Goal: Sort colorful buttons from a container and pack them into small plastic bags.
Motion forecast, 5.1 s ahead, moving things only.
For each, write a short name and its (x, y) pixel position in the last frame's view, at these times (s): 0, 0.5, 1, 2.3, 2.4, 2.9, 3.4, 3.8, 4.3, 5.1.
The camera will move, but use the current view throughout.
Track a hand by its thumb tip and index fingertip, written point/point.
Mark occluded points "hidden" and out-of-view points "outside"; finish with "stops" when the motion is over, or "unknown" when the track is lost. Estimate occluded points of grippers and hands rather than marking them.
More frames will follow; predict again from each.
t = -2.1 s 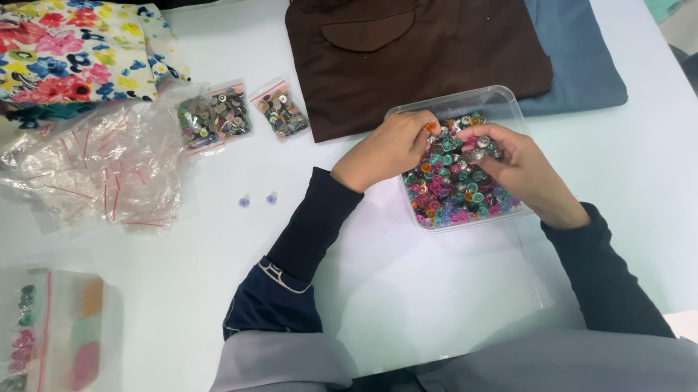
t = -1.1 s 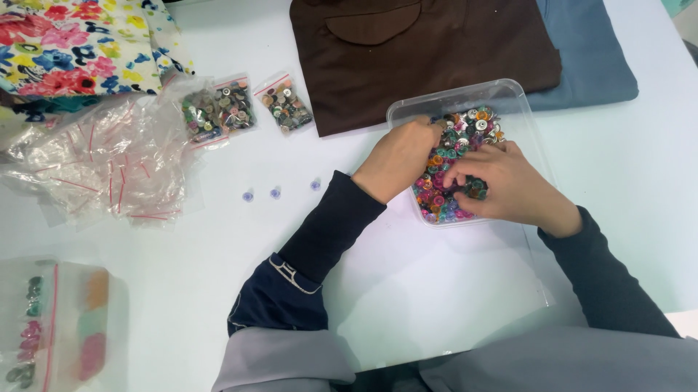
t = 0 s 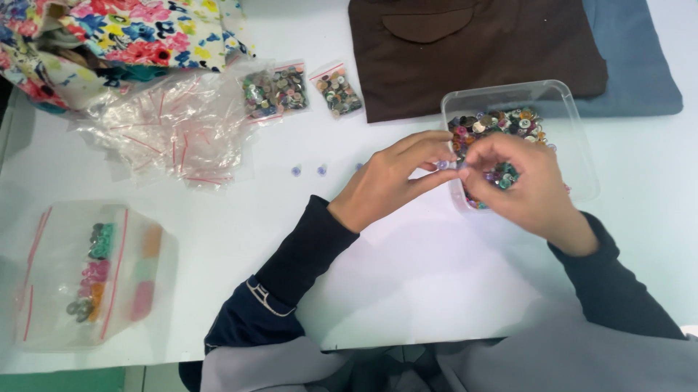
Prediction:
translucent purple button: (443, 166) hidden hidden hidden hidden (361, 172) stops
translucent purple button: (458, 164) (381, 190) (398, 172) (391, 171) stops
translucent purple button: hidden hidden hidden hidden hidden hidden hidden hidden (505, 149) (341, 173)
left hand: (457, 179)/(449, 165) (367, 193)/(364, 187) (363, 186)/(361, 178) (361, 184)/(358, 170) (363, 179)/(364, 168) (466, 160)/(483, 157) (464, 151)/(469, 155) (458, 147)/(465, 152) (474, 137)/(477, 135) (277, 183)/(278, 170)
right hand: (461, 172)/(471, 173) (376, 193)/(375, 188) (397, 177)/(392, 167) (381, 188)/(382, 171) (381, 197)/(380, 179) (504, 159)/(492, 153) (494, 185)/(489, 176) (505, 172)/(496, 161) (505, 158)/(500, 141) (347, 173)/(334, 168)

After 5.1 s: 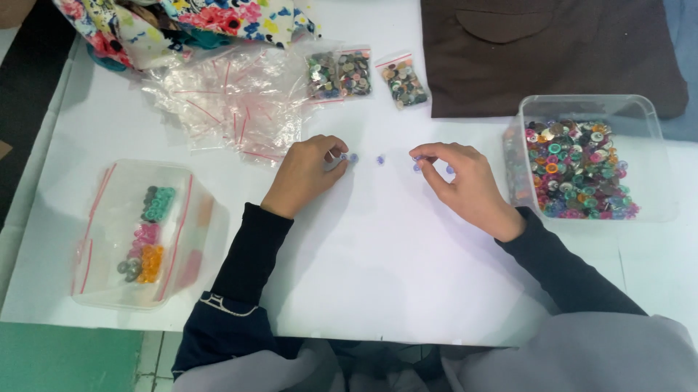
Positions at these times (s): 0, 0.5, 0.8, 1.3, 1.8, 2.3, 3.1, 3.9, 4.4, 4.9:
translucent purple button: (342, 157) (347, 162) (350, 165) (363, 166) (364, 167) (363, 168) hidden (373, 164) stops
translucent purple button: (418, 162) (408, 164) (403, 165) (395, 166) (399, 165) (405, 163) stops
left hand: (343, 165)/(346, 152) (346, 169)/(347, 142) (352, 172)/(355, 145) (365, 171)/(367, 158) (370, 173)/(364, 150) (363, 173)/(363, 149) (392, 168)/(395, 146) (544, 196)/(550, 196) (547, 179)/(546, 184) (571, 152)/(560, 162)
right hand: (423, 163)/(412, 157) (398, 174)/(389, 167) (390, 176)/(375, 160) (393, 170)/(389, 161) (393, 173)/(386, 150) (394, 175)/(382, 149) (433, 188)/(430, 162) (553, 209)/(557, 180) (563, 191)/(560, 171) (593, 162)/(576, 145)

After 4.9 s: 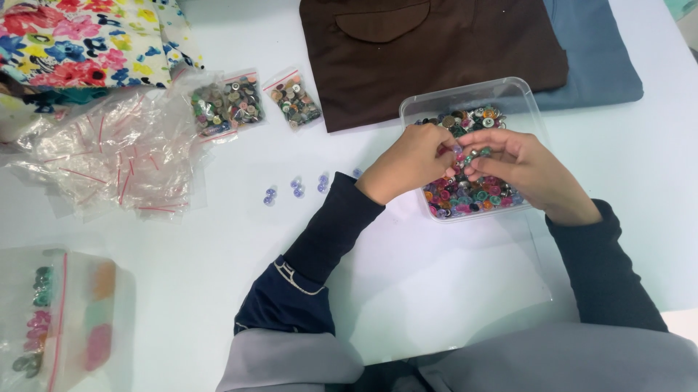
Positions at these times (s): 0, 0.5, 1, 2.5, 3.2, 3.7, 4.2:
left hand: (451, 155)/(442, 168) (442, 149)/(436, 171) (455, 146)/(452, 160) (214, 209)/(213, 200) (239, 213)/(233, 204) (182, 210)/(175, 200) (167, 201)/(165, 193)
right hand: (472, 162)/(457, 145) (488, 140)/(462, 144) (474, 145)/(461, 161) (242, 197)/(238, 192) (240, 211)/(229, 199) (190, 197)/(175, 177) (170, 192)/(167, 187)

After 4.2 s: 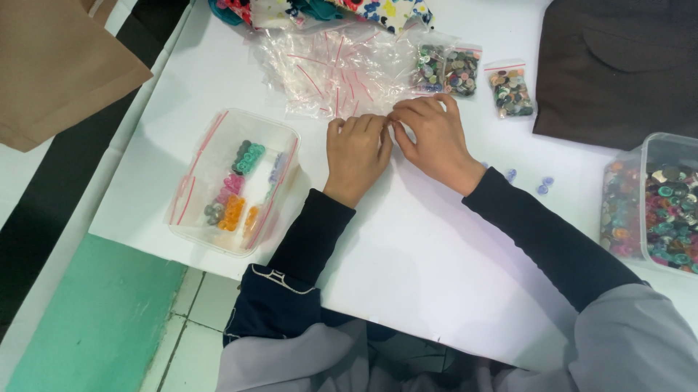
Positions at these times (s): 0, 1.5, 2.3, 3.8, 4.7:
left hand: (383, 131)/(386, 124) (417, 136)/(451, 152) (425, 142)/(451, 147) (418, 147)/(442, 141) (427, 157)/(453, 153)
right hand: (395, 125)/(391, 119) (453, 160)/(447, 154) (448, 160)/(434, 154) (440, 152)/(424, 143) (473, 153)/(464, 137)

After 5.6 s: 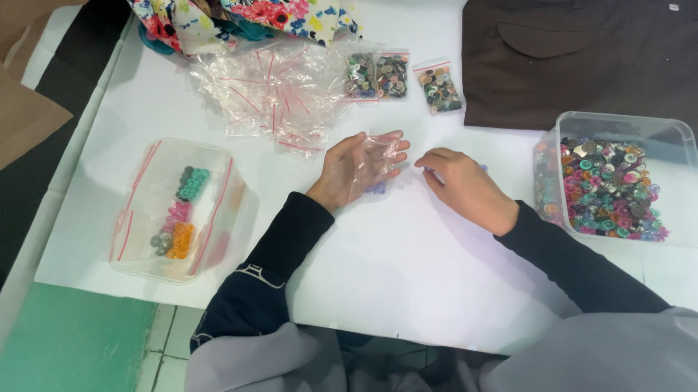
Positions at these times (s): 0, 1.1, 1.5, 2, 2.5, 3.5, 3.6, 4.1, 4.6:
small clear zip bag with red seal: (376, 166) (405, 160) (419, 170) (407, 163) (418, 168) (428, 154) (445, 142) (454, 138) (453, 136)
translucent purple button: hidden (443, 179) (449, 149) hidden hidden hidden hidden hidden hidden
translucent purple button: (480, 174) (480, 174) (480, 174) (475, 160) (470, 144) hidden hidden hidden hidden
translucent purple button: hidden (444, 178) (450, 147) hidden hidden hidden hidden hidden hidden
translucent purple button: (484, 168) (484, 168) (484, 168) (484, 168) (470, 142) hidden hidden hidden hidden
left hand: (363, 132)/(400, 135) (390, 126)/(428, 126) (426, 151)/(450, 141) (396, 130)/(432, 132) (419, 149)/(446, 144) (396, 127)/(438, 125) (410, 134)/(428, 122) (436, 158)/(438, 151) (436, 152)/(439, 148)
right hand: (426, 171)/(416, 165) (446, 184)/(437, 176) (450, 154)/(441, 140) (480, 172)/(480, 156) (468, 148)/(465, 139) (426, 163)/(426, 161) (442, 150)/(440, 150) (448, 149)/(449, 148) (444, 156)/(445, 148)

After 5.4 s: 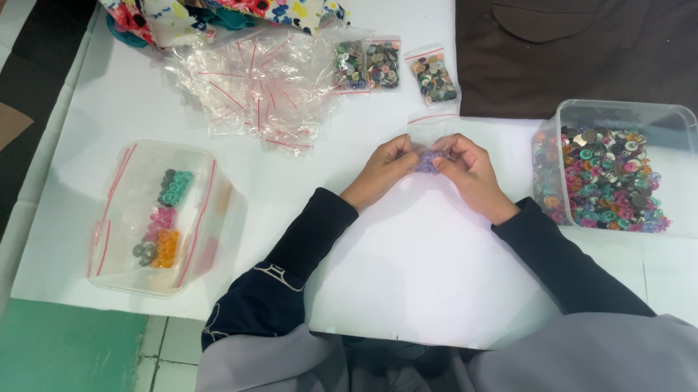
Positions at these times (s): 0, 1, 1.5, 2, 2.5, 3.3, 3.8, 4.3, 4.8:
small clear zip bag with red seal: (432, 142) (442, 129) (446, 126) (439, 140) (435, 135) (425, 143) (424, 139) (426, 139) (430, 140)
left hand: (417, 160)/(413, 163) (426, 154)/(430, 154) (428, 156)/(431, 145) (423, 157)/(428, 149) (433, 160)/(434, 146) (431, 157)/(434, 155) (430, 167)/(432, 156) stops
right hand: (435, 158)/(432, 149) (445, 149)/(445, 140) (448, 147)/(448, 139) (455, 144)/(449, 144) (449, 144)/(446, 145) (442, 145)/(437, 149) (445, 148)/(438, 148) (438, 155)/(438, 150) (437, 154)/(434, 158)

